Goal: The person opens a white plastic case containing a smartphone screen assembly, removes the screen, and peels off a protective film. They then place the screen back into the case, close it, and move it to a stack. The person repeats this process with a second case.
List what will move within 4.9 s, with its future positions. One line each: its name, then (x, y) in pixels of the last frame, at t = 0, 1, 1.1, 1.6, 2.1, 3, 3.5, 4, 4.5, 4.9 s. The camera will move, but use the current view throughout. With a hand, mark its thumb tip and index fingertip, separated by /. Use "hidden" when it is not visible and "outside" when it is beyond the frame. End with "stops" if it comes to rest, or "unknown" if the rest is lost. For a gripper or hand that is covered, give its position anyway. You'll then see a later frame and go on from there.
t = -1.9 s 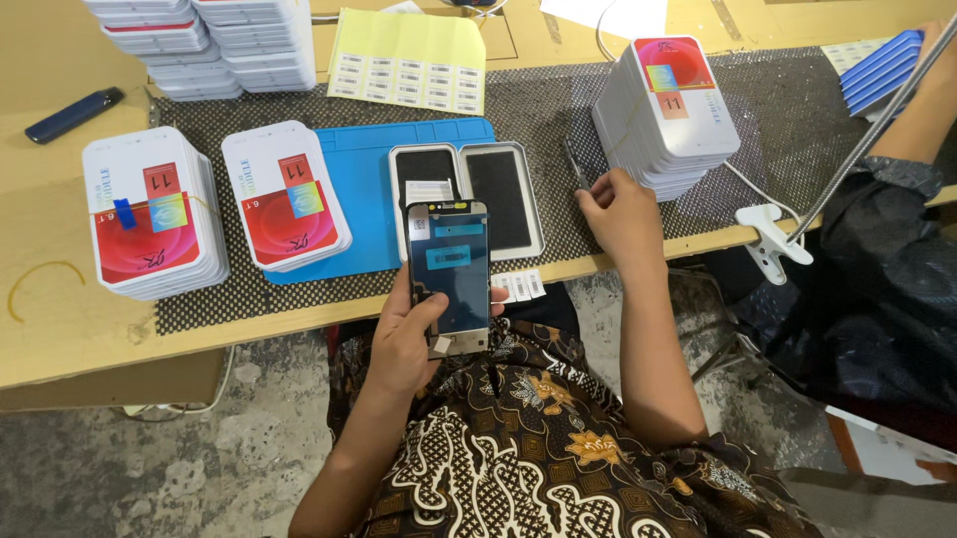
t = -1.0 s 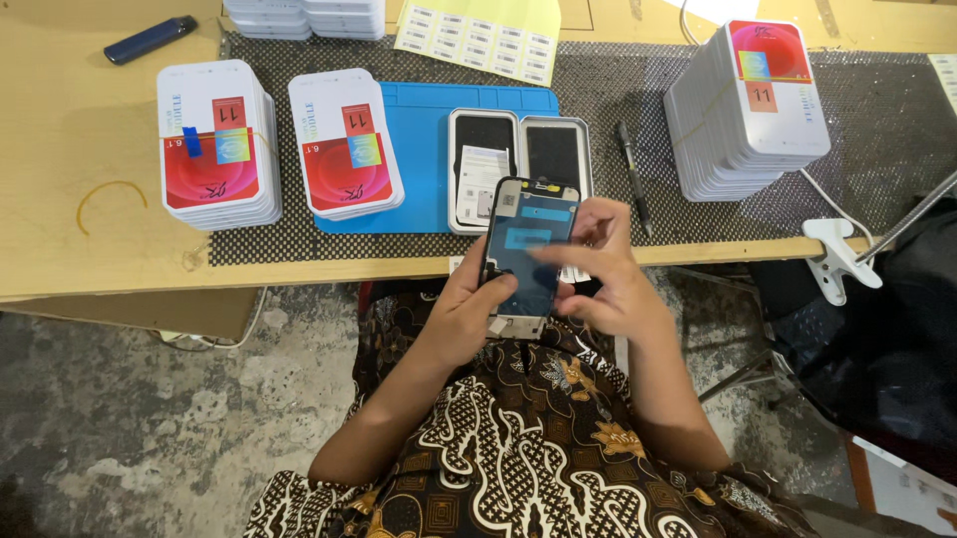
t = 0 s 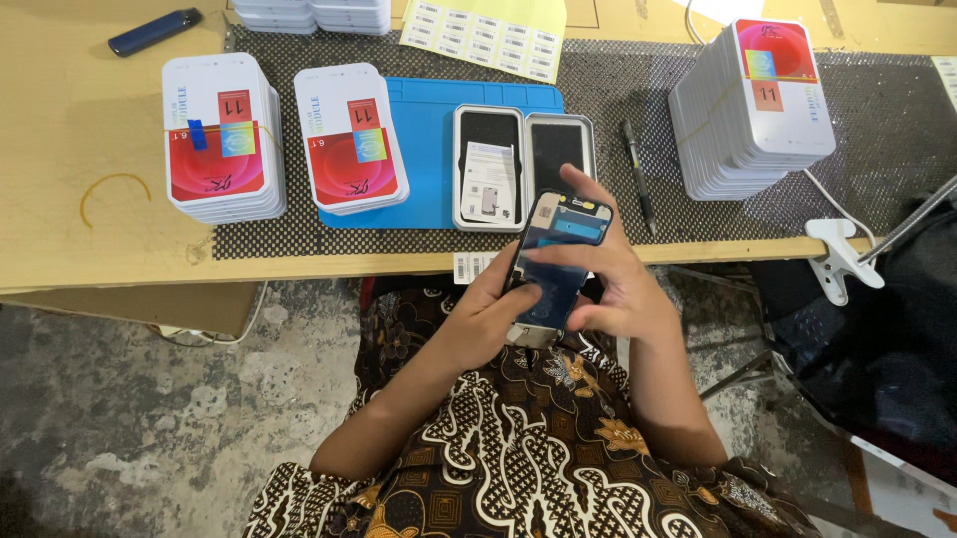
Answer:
smartphone screen assembly: (553, 266) (556, 268) (556, 270) (542, 259) (542, 260) (481, 221) (482, 220) (490, 220) (483, 206) (520, 168)
left hand: (532, 287)/(549, 241) (541, 300)/(563, 254) (545, 303)/(566, 258) (529, 285)/(550, 245) (527, 288)/(550, 244) (468, 247)/(464, 201) (479, 258)/(481, 199) (489, 265)/(495, 209) (475, 250)/(481, 188) (511, 209)/(507, 145)
right hand: (573, 342)/(530, 254) (602, 333)/(562, 247) (603, 321)/(567, 245) (589, 311)/(568, 273) (597, 285)/(583, 241) (519, 300)/(517, 250) (490, 319)/(479, 283) (496, 320)/(484, 294) (493, 303)/(493, 253) (520, 242)/(537, 194)

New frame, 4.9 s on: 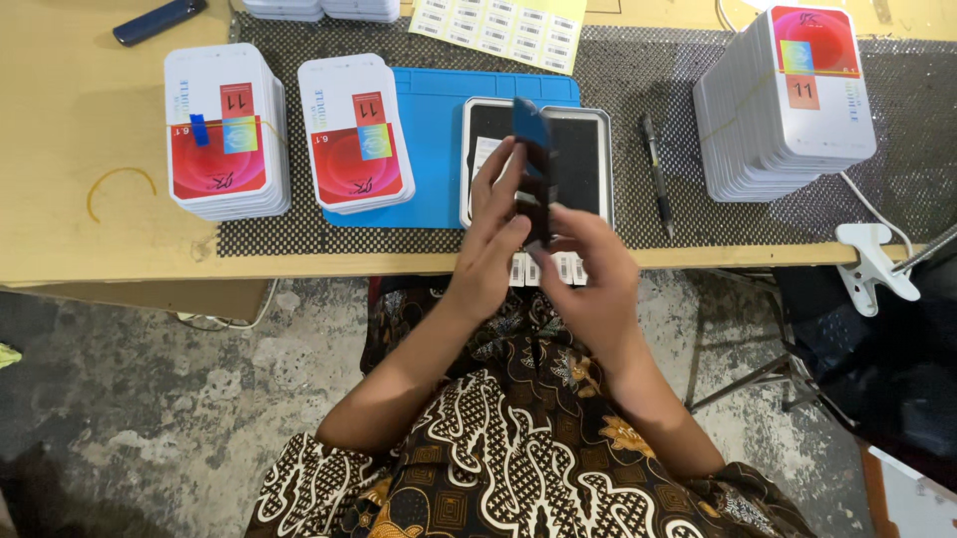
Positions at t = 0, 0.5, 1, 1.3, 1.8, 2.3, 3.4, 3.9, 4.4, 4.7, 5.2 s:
smartphone screen assembly: (534, 172) (525, 86) (543, 84) (494, 116) (489, 139) (485, 148) (453, 167) (453, 167) (453, 167) (453, 167) hidden
white plastic case with red label: (556, 167) (556, 167) (556, 167) (556, 167) (556, 167) (556, 167) (529, 168) (527, 175) (496, 164) (497, 163) (484, 173)
left hand: (523, 216)/(521, 148) (499, 180)/(522, 123) (513, 173)/(554, 125) (465, 193)/(494, 142) (463, 204)/(499, 168) (467, 211)/(493, 181) (469, 215)/(496, 190) (472, 217)/(495, 202) (474, 208)/(486, 153) (476, 213)/(494, 170) (477, 244)/(478, 216)
right hand: (532, 249)/(552, 201) (563, 186)/(569, 148) (589, 182)/(600, 142) (535, 198)/(542, 154) (529, 209)/(533, 168) (531, 212)/(511, 187) (578, 250)/(581, 205) (575, 226)/(612, 183) (510, 226)/(516, 203) (508, 225)/(515, 188) (519, 243)/(515, 209)

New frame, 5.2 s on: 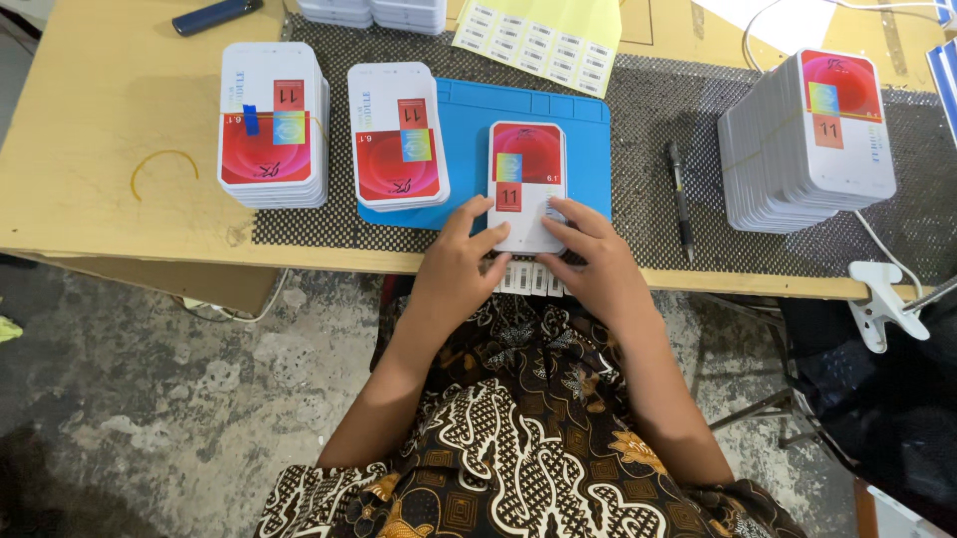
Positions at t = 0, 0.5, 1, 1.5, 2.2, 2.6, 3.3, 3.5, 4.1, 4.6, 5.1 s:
white plastic case with red label: (528, 185) (531, 187) (533, 184) (540, 183) (658, 174) (663, 171) (656, 162) stops
white plastic case with red label: (395, 133) (395, 133) (395, 133) (395, 133) (395, 133) (395, 133) (395, 133) (395, 133) (396, 135) (468, 122) (631, 195)
left hand: (503, 254)/(507, 227) (508, 248)/(515, 227) (560, 269)/(519, 163) (549, 265)/(506, 180) (605, 257)/(607, 202) (615, 246)/(624, 197) (626, 274)/(627, 209) (588, 273)/(597, 218) (392, 222)/(375, 177) (435, 218)/(391, 161) (495, 216)/(495, 170)
right hand: (543, 257)/(542, 224) (550, 257)/(544, 224) (558, 267)/(547, 171) (550, 267)/(553, 183) (645, 260)/(647, 200) (659, 256)/(662, 203) (640, 209)/(620, 171) (614, 227)/(600, 191) (442, 215)/(425, 155) (514, 132)/(518, 113) (702, 139)/(649, 127)

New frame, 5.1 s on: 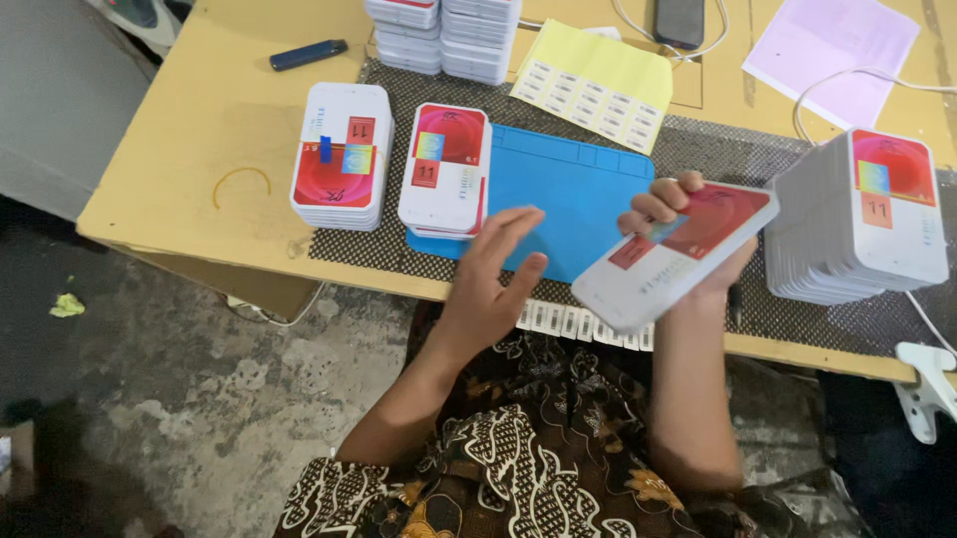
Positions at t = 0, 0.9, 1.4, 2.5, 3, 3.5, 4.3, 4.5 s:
white plastic case with red label: (676, 251) (582, 227) (567, 224) (545, 222) (548, 221) (566, 215) (577, 223) (578, 224)
left hand: (543, 259)/(546, 215) (577, 270)/(553, 218) (548, 256)/(535, 220) (541, 280)/(520, 219) (542, 281)/(522, 211) (543, 276)/(498, 211) (553, 276)/(513, 218) (553, 276)/(525, 222)
right hand: (752, 206)/(699, 190) (565, 281)/(624, 216) (551, 272)/(588, 221) (513, 173)/(527, 151) (520, 166)/(529, 153) (613, 132)/(595, 131) (609, 205)/(630, 178) (604, 198)/(613, 173)

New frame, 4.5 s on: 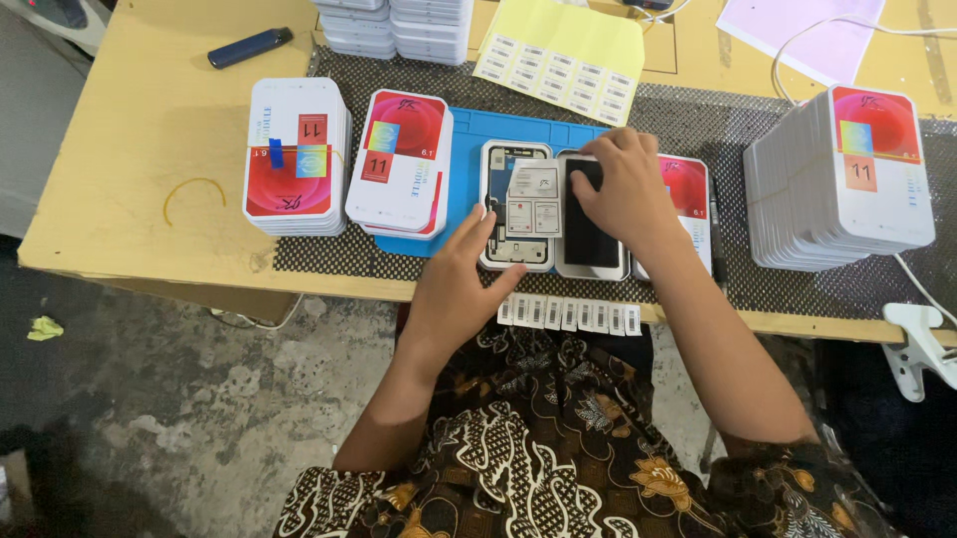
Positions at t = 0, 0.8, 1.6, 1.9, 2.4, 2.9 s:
white printed paper insert packet: (534, 199) (589, 191) (589, 205) (585, 209) (588, 219) (588, 219)
left hand: (526, 270)/(494, 214) (515, 278)/(493, 238) stops
right hand: (577, 179)/(585, 152) (607, 194)/(617, 154) (596, 197)/(574, 172) (593, 196)/(562, 169) (573, 184)/(562, 164) (550, 158)/(545, 151)

